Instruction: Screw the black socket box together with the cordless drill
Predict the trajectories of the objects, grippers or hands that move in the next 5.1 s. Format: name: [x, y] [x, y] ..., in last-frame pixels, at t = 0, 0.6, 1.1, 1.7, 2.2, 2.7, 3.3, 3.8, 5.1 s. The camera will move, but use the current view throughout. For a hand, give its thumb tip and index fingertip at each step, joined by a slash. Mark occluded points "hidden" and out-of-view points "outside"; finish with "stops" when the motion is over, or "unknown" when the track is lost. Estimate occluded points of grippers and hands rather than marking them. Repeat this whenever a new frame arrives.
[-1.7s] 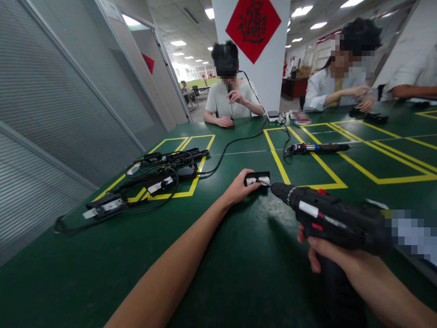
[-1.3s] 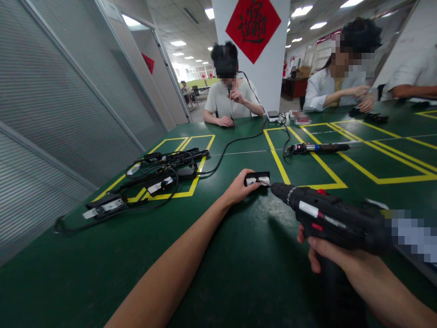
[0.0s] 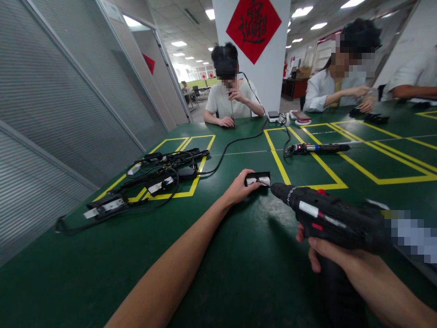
right hand: [312, 235]/[310, 253] [312, 233]/[306, 244] [312, 235]/[307, 244] [311, 233]/[307, 245] [313, 233]/[307, 243] [312, 233]/[304, 242] [312, 234]/[303, 241] [313, 233]/[307, 242] [311, 234]/[307, 244]

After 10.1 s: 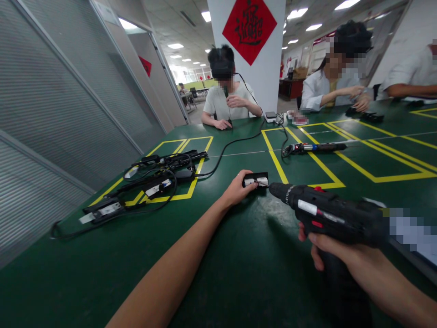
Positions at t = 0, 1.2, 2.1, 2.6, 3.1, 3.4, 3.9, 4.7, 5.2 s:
right hand: [310, 231]/[312, 248] [311, 231]/[305, 249] [308, 231]/[302, 242] [310, 230]/[304, 245] [313, 232]/[319, 267] [309, 231]/[320, 266] [312, 231]/[322, 269] [314, 233]/[322, 271] [311, 233]/[319, 269]

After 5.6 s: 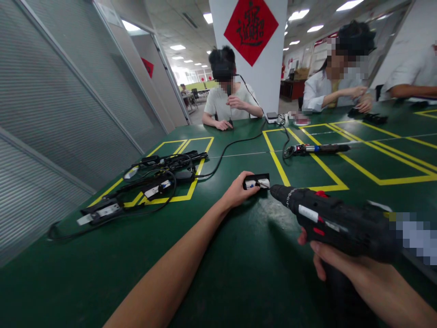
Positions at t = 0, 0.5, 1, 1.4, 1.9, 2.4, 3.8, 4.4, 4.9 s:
right hand: [315, 237]/[318, 267] [314, 238]/[312, 260] [316, 242]/[323, 270] [312, 240]/[306, 248] [313, 239]/[324, 272] [316, 236]/[319, 269] [317, 238]/[325, 275] [317, 239]/[325, 275] [313, 236]/[322, 273]

